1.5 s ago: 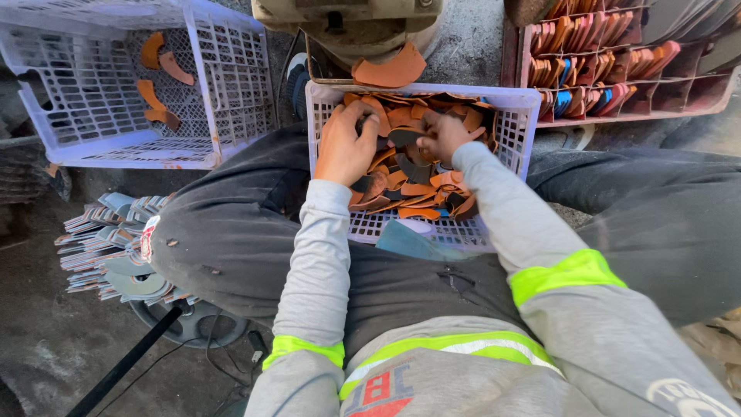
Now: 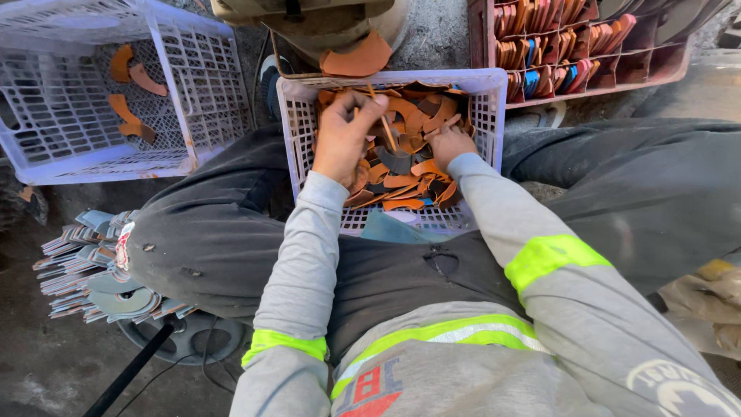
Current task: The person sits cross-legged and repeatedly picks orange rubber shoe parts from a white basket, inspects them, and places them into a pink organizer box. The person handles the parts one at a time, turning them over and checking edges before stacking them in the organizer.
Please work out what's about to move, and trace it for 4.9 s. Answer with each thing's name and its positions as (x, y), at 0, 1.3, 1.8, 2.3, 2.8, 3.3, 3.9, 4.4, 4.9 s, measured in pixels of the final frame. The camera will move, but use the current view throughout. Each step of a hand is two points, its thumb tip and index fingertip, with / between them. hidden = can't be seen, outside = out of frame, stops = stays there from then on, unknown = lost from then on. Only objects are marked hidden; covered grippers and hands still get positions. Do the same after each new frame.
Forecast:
curved orange and black rubber shoe part: (383, 123) (385, 120) (384, 120) (414, 124) (402, 102) (388, 109) (382, 118) (377, 109) (363, 134)
curved orange and black rubber shoe part: hidden hidden (433, 135) (420, 119) (408, 111) (397, 114) (389, 121) (386, 113) (400, 114)
left hand: (379, 101)/(373, 111) (386, 109)/(380, 116) (380, 100)/(379, 101) (414, 118)/(411, 116) (398, 96)/(391, 86) (368, 84)/(375, 63) (359, 97)/(370, 62) (346, 89)/(356, 59) (378, 94)/(374, 73)
right hand: (434, 148)/(430, 137) (408, 139)/(404, 126) (447, 133)/(447, 127) (430, 109)/(439, 98) (405, 135)/(411, 112) (407, 155)/(402, 114) (408, 161)/(401, 126) (424, 152)/(429, 98) (405, 146)/(415, 117)

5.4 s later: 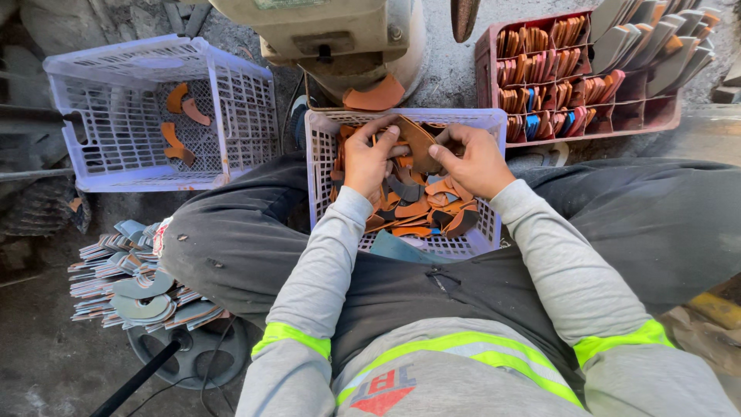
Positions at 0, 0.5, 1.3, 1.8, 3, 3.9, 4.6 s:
curved orange and black rubber shoe part: (420, 142) (422, 132) (417, 145) (405, 137) (413, 130) (427, 125) (416, 144)
left hand: (395, 130)/(396, 118) (396, 127)/(396, 119) (399, 123)/(404, 107) (380, 116)/(391, 95) (383, 116)/(391, 102) (378, 112)/(378, 113) (393, 124)/(394, 115)
right hand: (433, 150)/(438, 150) (433, 148)/(444, 145) (416, 161)/(420, 144) (416, 172)/(423, 148) (426, 149)/(425, 137) (442, 133)/(440, 136) (418, 157)/(412, 127)

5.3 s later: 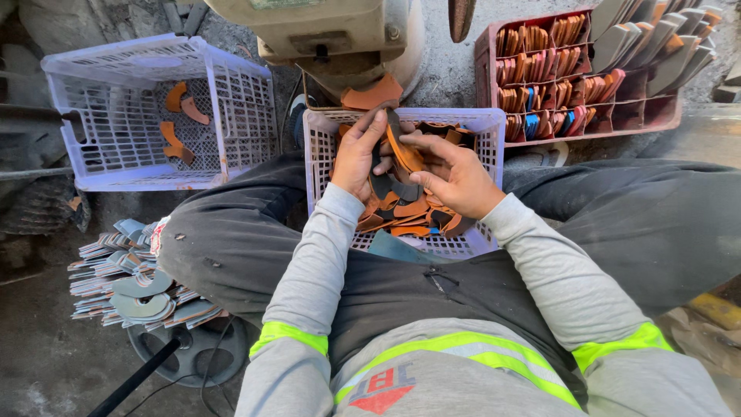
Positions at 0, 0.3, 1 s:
curved orange and black rubber shoe part: (396, 142) (399, 143) (437, 153)
curved orange and black rubber shoe part: (404, 146) (404, 146) (443, 154)
left hand: (379, 112)/(395, 103) (388, 118)/(392, 105) (433, 152)/(430, 135)
right hand: (415, 178)/(404, 139) (410, 177)/(404, 136) (435, 162)/(445, 151)

